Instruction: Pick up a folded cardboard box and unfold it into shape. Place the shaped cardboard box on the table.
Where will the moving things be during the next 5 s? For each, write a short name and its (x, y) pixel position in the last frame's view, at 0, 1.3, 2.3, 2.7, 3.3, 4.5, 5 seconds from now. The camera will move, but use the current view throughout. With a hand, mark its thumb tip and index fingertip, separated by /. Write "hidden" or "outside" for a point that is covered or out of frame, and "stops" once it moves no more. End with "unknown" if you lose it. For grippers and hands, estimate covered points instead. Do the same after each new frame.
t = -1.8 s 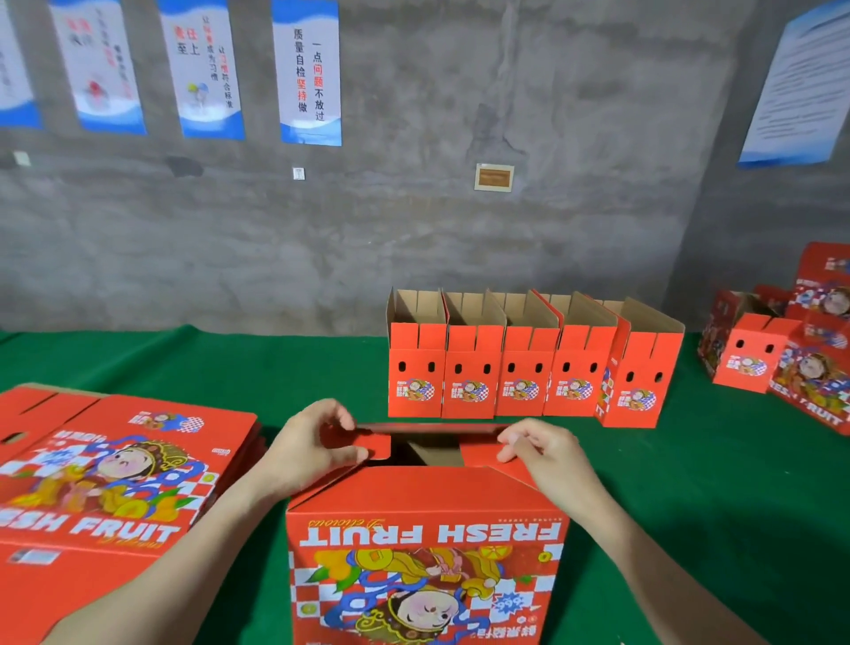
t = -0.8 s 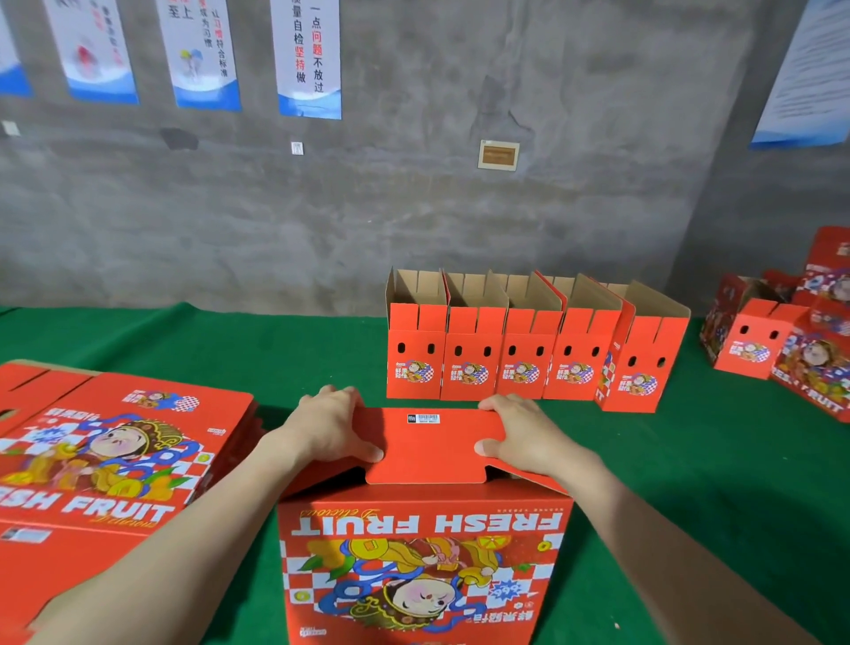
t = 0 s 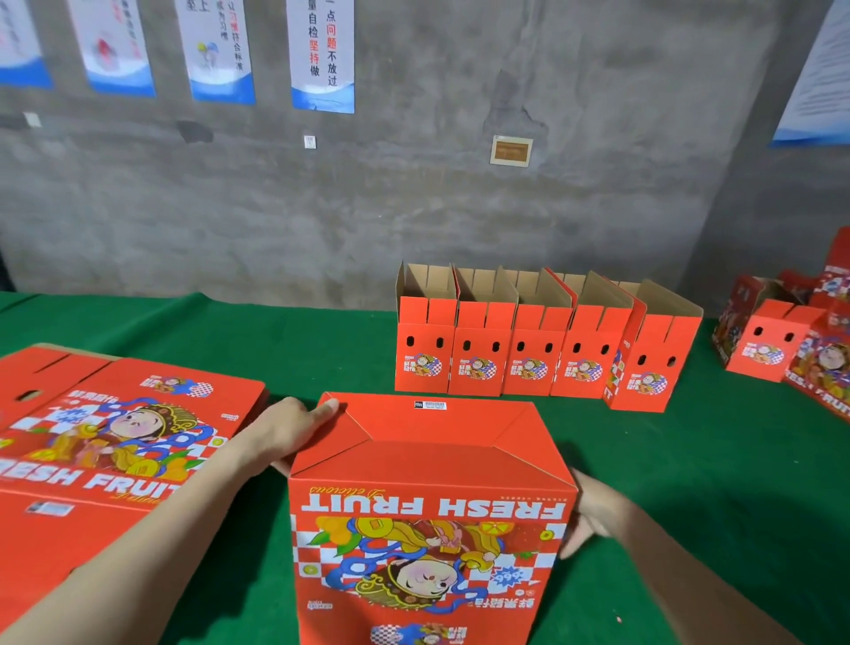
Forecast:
red fresh fruit cardboard box: (432, 525) (434, 457) (345, 396) (343, 337) (368, 320) stops
red fresh fruit cardboard box: (100, 446) (100, 446) (100, 446) (100, 446) (100, 446) (193, 477) (338, 454)
left hand: (336, 397)/(312, 442) (390, 413)/(381, 398) (160, 435)/(155, 411) unknown
right hand: (519, 474)/(522, 499) (462, 552)/(455, 518) (364, 491)/(337, 428) (347, 400)/(330, 356) (350, 360)/(349, 330) (340, 498)/(332, 502) (476, 487)/(465, 488)

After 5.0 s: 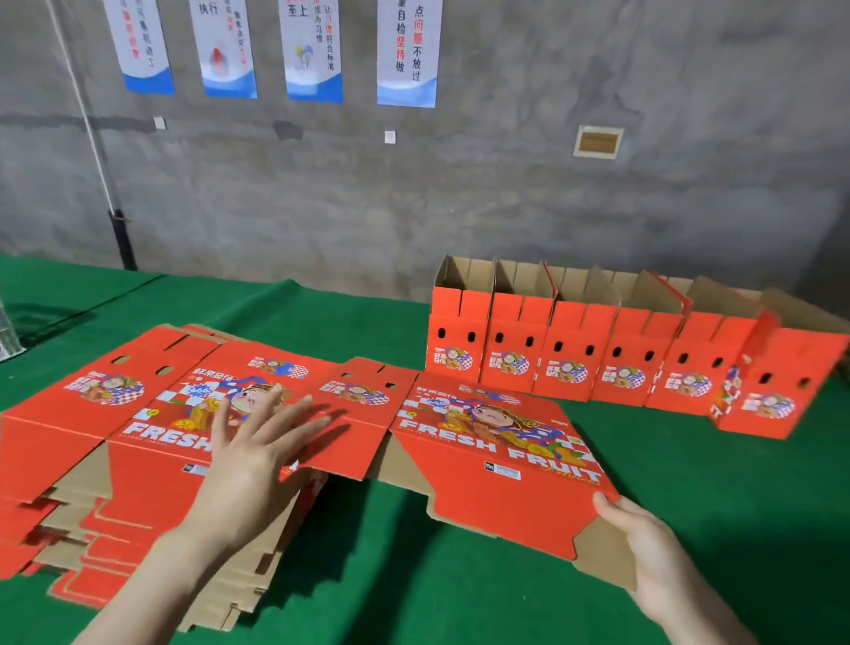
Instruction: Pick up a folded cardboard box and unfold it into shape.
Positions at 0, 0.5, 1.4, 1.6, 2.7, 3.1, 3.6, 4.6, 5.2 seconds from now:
red fresh fruit cardboard box: (445, 446) (520, 477) (542, 466) (537, 475) (551, 496) (551, 501) (552, 498) (552, 492) (548, 499)
left hand: (329, 462)/(327, 419) (406, 455)/(386, 455) (492, 393)/(489, 381) (503, 392)/(481, 399) (388, 356)/(393, 379) (435, 446)/(448, 414) (448, 439)/(470, 371) (494, 400)/(532, 353) (500, 418)/(509, 343)
right hand: (588, 496)/(574, 495) (722, 428)/(654, 447) (615, 425)/(663, 390) (610, 435)/(625, 430) (657, 450)/(670, 477) (654, 465)/(680, 419) (689, 468)/(613, 395) (693, 470)/(625, 389) (635, 465)/(636, 470)

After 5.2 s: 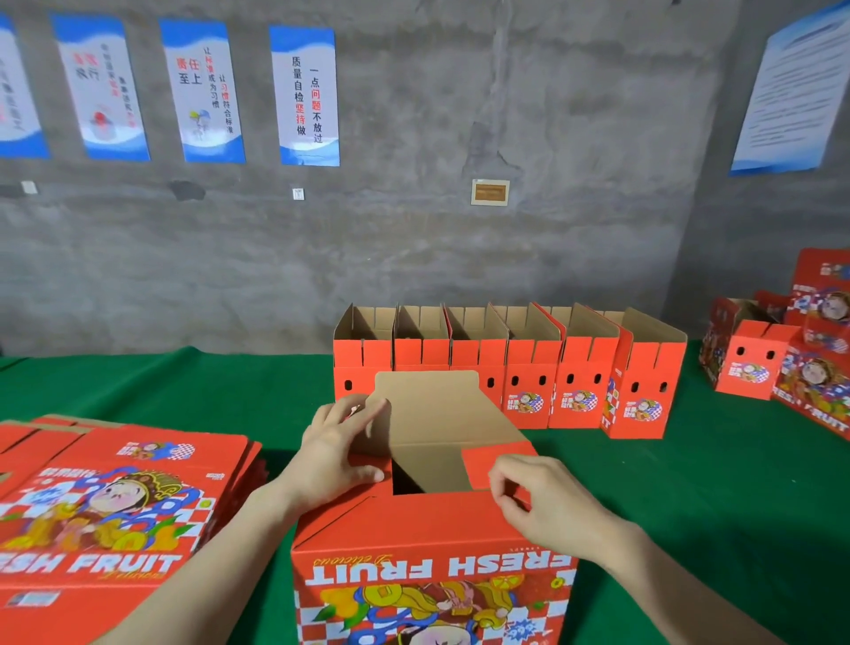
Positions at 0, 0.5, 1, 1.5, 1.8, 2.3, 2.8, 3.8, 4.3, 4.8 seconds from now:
red fresh fruit cardboard box: (436, 545) (438, 560) (437, 564) (437, 565) (439, 567) (434, 585) (426, 544) (445, 496) (412, 534) (392, 521)
left hand: (383, 469)/(385, 392) (396, 446)/(387, 467) (402, 489)/(394, 449) (401, 505)/(384, 449) (397, 485)/(395, 450) (334, 448)/(329, 479) (315, 435)/(311, 479) (342, 502)/(308, 466) (425, 501)/(403, 442) (299, 509)/(291, 466)
right hand: (501, 495)/(497, 500) (528, 442)/(523, 455) (471, 476)/(473, 430) (466, 487)/(474, 435) (477, 464)/(476, 432) (540, 452)/(526, 448) (540, 525)/(519, 526) (473, 559)/(473, 512) outside (405, 634)/(393, 584)

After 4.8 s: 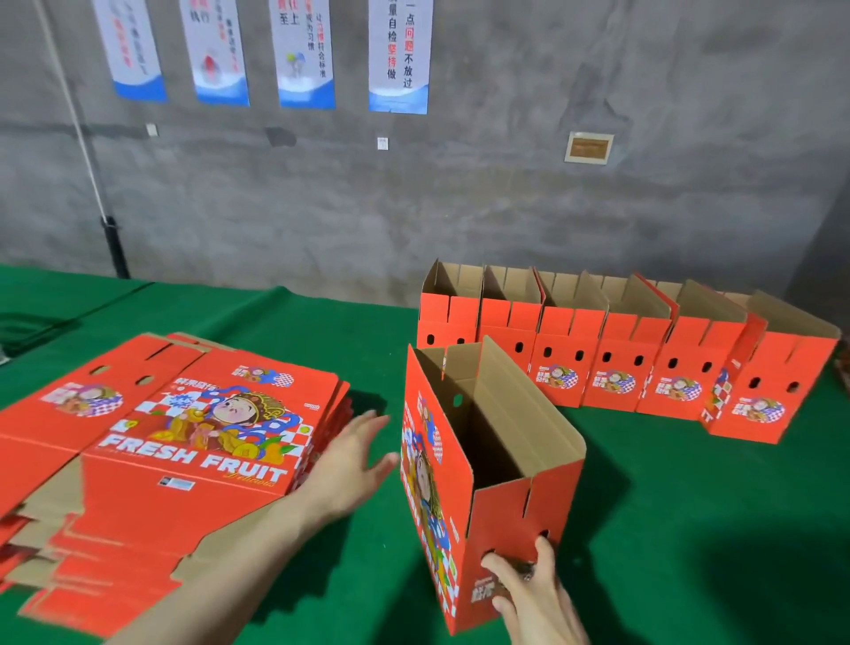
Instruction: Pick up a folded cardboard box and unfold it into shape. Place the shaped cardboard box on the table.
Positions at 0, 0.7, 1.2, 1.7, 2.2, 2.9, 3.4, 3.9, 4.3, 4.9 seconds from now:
red fresh fruit cardboard box: (489, 479) (379, 350) (384, 344) (390, 325) (422, 320) (438, 320) stops
red fresh fruit cardboard box: (166, 432) (166, 432) (166, 432) (166, 432) (166, 432) (166, 432) (155, 449) (250, 479) (405, 451) (478, 428)
left hand: (399, 450)/(391, 409) (294, 441)/(277, 416) (293, 422)/(282, 415) (291, 431)/(276, 413) (292, 429)/(276, 413) (293, 428)/(276, 413) (205, 421)/(204, 394) (247, 507)/(261, 467) (298, 518)/(307, 419) (419, 380)/(417, 375)
right hand: (489, 584)/(478, 537) (405, 413)/(382, 382) (388, 399)/(369, 368) (388, 374)/(374, 339) (412, 358)/(403, 327) (387, 374)/(396, 358) (291, 459)/(260, 422) (377, 493)/(366, 498) (542, 487)/(532, 494) (615, 454)/(611, 421)

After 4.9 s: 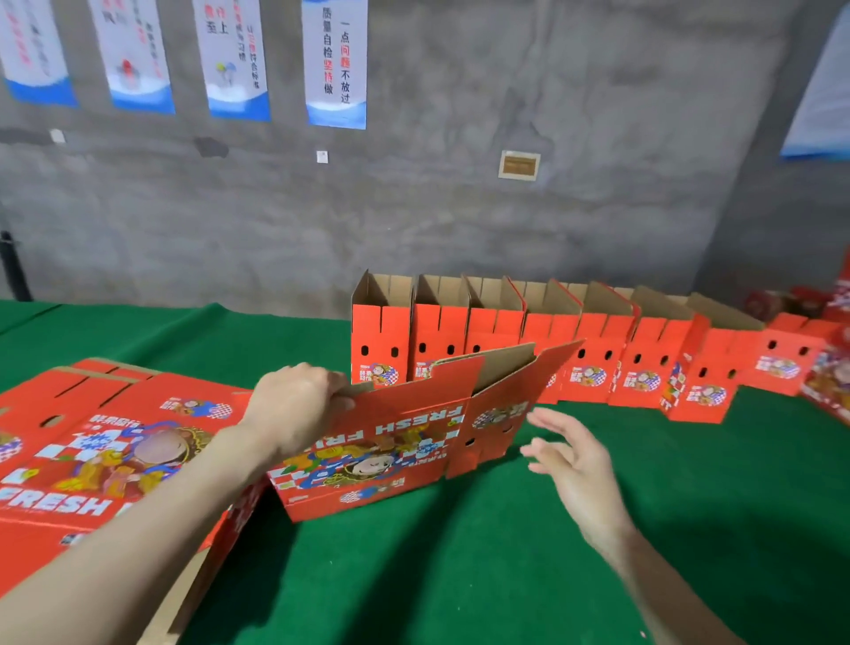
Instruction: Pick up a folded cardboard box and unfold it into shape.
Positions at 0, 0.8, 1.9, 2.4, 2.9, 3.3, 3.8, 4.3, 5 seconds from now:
red fresh fruit cardboard box: (418, 432) (454, 486) (462, 478) (473, 494) (458, 497) (451, 501) (453, 502) (454, 505) (453, 522)
left hand: (356, 390)/(354, 384) (418, 411)/(412, 405) (276, 348)/(273, 372) (382, 443)/(384, 431) (340, 452)/(362, 382) (320, 466)/(361, 399) (318, 469)/(368, 399) (324, 466)/(378, 405) (390, 442)/(401, 439)
right hand: (538, 444)/(532, 414) (516, 422)/(528, 434) (557, 418)/(555, 432) (554, 437)/(560, 442) (550, 463)/(539, 412) (513, 469)/(525, 401) (536, 388)/(496, 391) (512, 427)/(495, 370) (526, 435)/(512, 421)

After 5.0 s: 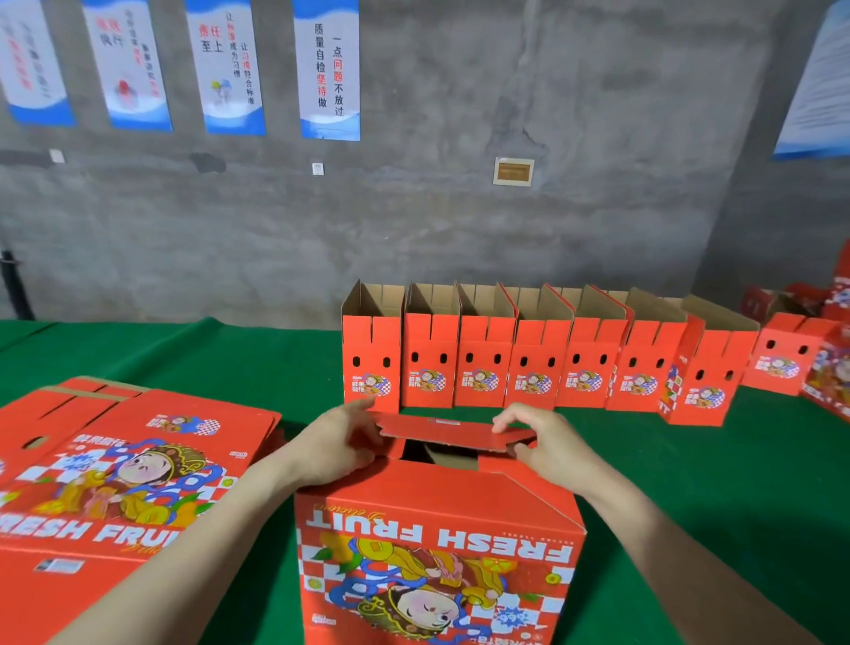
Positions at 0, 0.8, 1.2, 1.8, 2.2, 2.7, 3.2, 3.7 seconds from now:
red fresh fruit cardboard box: (436, 539) (438, 536) (437, 544) (418, 533) (414, 480) (463, 446) (428, 495) (420, 481)
left hand: (370, 456)/(381, 453) (404, 480)/(386, 406) (401, 476)/(383, 407) (327, 420)/(306, 467) (305, 392)/(298, 438) (380, 455)/(362, 446) (430, 434)/(392, 377) (399, 466)/(389, 467)
right hand: (510, 446)/(494, 432) (486, 471)/(487, 415) (484, 473)/(488, 417) (523, 507)/(512, 551) (545, 489)/(527, 483) (481, 527)/(501, 491) (444, 616)/(422, 566) (451, 597)/(417, 549)

